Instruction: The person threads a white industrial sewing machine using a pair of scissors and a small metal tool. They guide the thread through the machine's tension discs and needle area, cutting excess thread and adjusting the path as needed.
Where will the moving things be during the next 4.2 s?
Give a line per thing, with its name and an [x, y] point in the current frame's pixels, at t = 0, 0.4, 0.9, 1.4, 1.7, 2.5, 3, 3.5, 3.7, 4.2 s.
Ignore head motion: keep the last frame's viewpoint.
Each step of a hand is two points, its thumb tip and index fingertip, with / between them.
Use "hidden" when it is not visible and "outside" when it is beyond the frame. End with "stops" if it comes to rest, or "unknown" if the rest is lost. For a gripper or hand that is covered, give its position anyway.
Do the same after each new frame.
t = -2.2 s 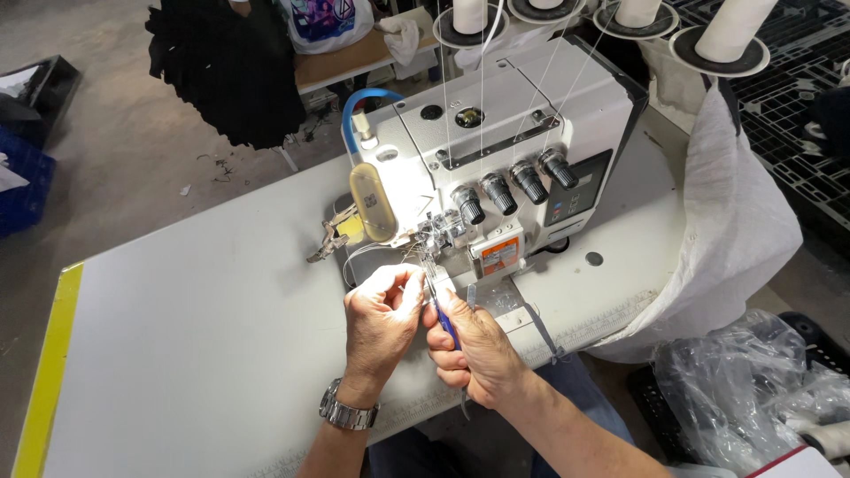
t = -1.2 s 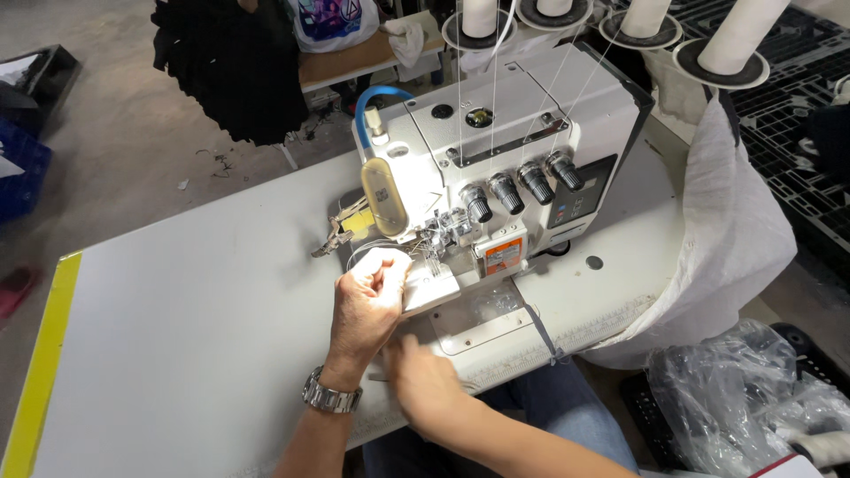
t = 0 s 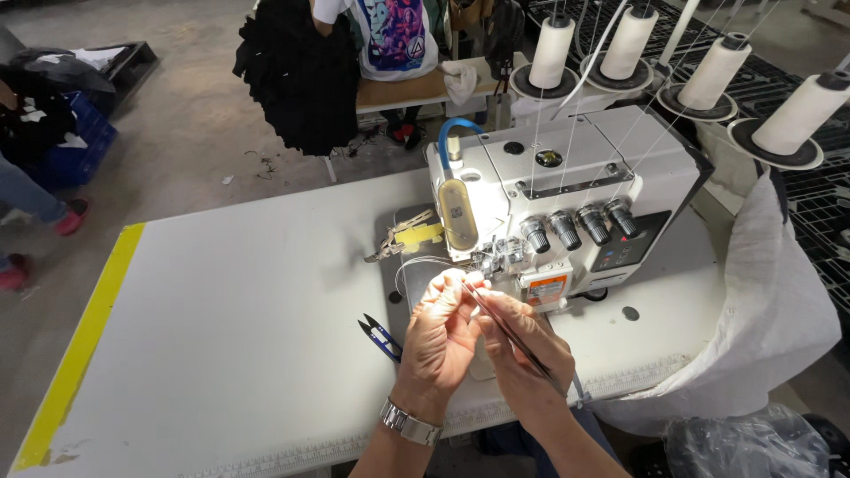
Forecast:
metal tweezers: [511, 335] [510, 334] [531, 339] [533, 314] [522, 311] [517, 311] [516, 312] [513, 306] [513, 306] [518, 314]
white thread strand: [464, 278] [462, 279] [470, 276] [481, 284] stops
left hand: [456, 283]/[459, 276] [455, 279]/[460, 281] [455, 290]/[454, 270] [442, 253]/[420, 210] [465, 265]/[431, 201] [467, 268]/[438, 204] stops
right hand: [482, 327]/[488, 303] [480, 321]/[485, 301] [494, 311]/[495, 296] [501, 295]/[503, 292] [496, 293]/[498, 290] stops

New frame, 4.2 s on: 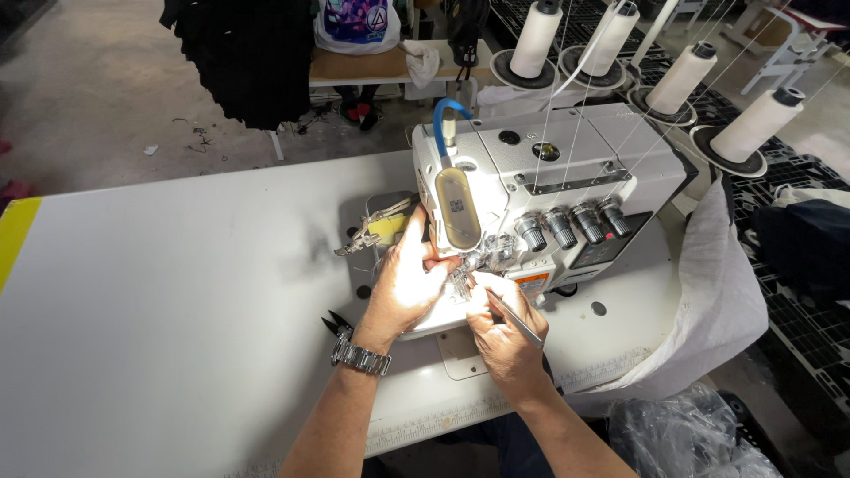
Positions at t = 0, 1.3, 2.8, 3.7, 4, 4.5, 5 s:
metal tweezers: [509, 315] [505, 322] [503, 325] [540, 325] [534, 328] hidden hidden
white thread strand: [466, 276] [469, 277] [467, 276] [469, 279] [469, 284] [490, 315] [512, 296]
left hand: [451, 266]/[422, 197] [457, 262]/[429, 202] [459, 261]/[448, 213] [449, 270]/[428, 199] [450, 275]/[421, 214] [477, 343]/[485, 337] [505, 322]/[511, 310]
right hand: [480, 291]/[482, 286] [486, 302]/[484, 284] [483, 294]/[481, 279] [520, 312]/[509, 300] [522, 316]/[502, 320] [494, 340]/[481, 342] [397, 424]/[378, 401]

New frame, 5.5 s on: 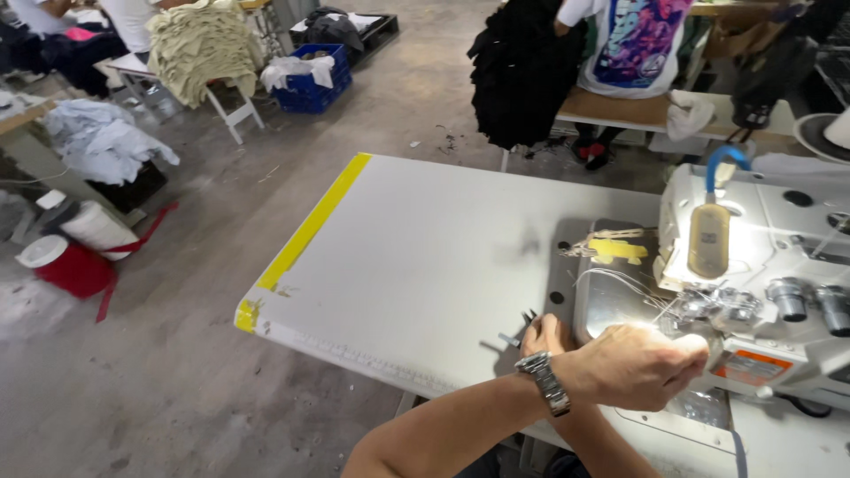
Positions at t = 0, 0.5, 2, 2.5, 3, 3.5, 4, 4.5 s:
blue thread snips: [529, 329] [650, 449] hidden [504, 314] stops
metal tweezers: hidden outside [559, 409] [645, 422] [718, 375] [705, 382] [715, 384] [757, 374]
white thread strand: [693, 335] [668, 309] [659, 298] [649, 285] [671, 300] [667, 297] [671, 299] [687, 318]
left hand: [700, 364]/[683, 366] [668, 337]/[678, 317] [657, 308]/[662, 311] [646, 293]/[654, 300] [651, 300]/[652, 295] [650, 300]/[655, 295] [651, 301]/[656, 290] [637, 276]/[626, 228]
right hand: [545, 337]/[536, 330] [649, 439]/[625, 439] [551, 388]/[548, 379] [643, 414]/[629, 426] [684, 346]/[704, 332] [669, 340]/[686, 328] [674, 341]/[689, 328] [705, 337]/[709, 333]

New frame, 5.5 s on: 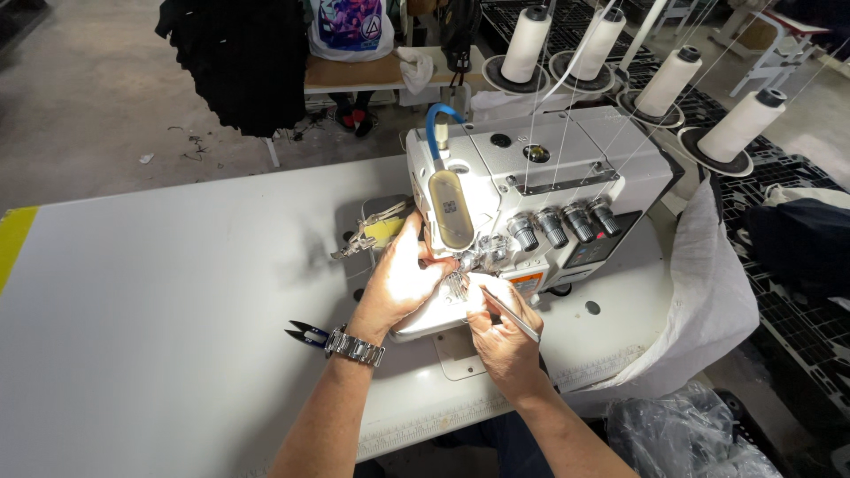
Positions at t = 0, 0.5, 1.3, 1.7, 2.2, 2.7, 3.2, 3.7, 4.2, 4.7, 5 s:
metal tweezers: [507, 312] [503, 310] [501, 315] [503, 313] [506, 314] [502, 313] [512, 309] [578, 329] [583, 321] [505, 285] [486, 299]
white thread strand: [464, 278] [462, 277] [460, 279] [459, 279] [459, 280] [458, 279] [461, 281] [457, 315] [470, 314] [457, 307] [462, 278]
left hand: [452, 268]/[431, 207] [452, 268]/[428, 203] [452, 266]/[441, 217] [453, 266]/[439, 215] [452, 268]/[438, 215] [452, 267]/[440, 213] [442, 264]/[429, 209] [467, 334]/[454, 289] [458, 326]/[469, 320] [452, 317]/[468, 323] [462, 276]/[458, 268]
right hand: [470, 287]/[473, 282] [470, 287]/[472, 283] [473, 295]/[471, 280] [472, 293]/[474, 281] [473, 293]/[473, 280] [472, 292]/[472, 279] [475, 298]/[480, 279] [551, 325]/[541, 322] [558, 313]/[548, 310] [466, 299]/[456, 295] [462, 307]/[450, 299]

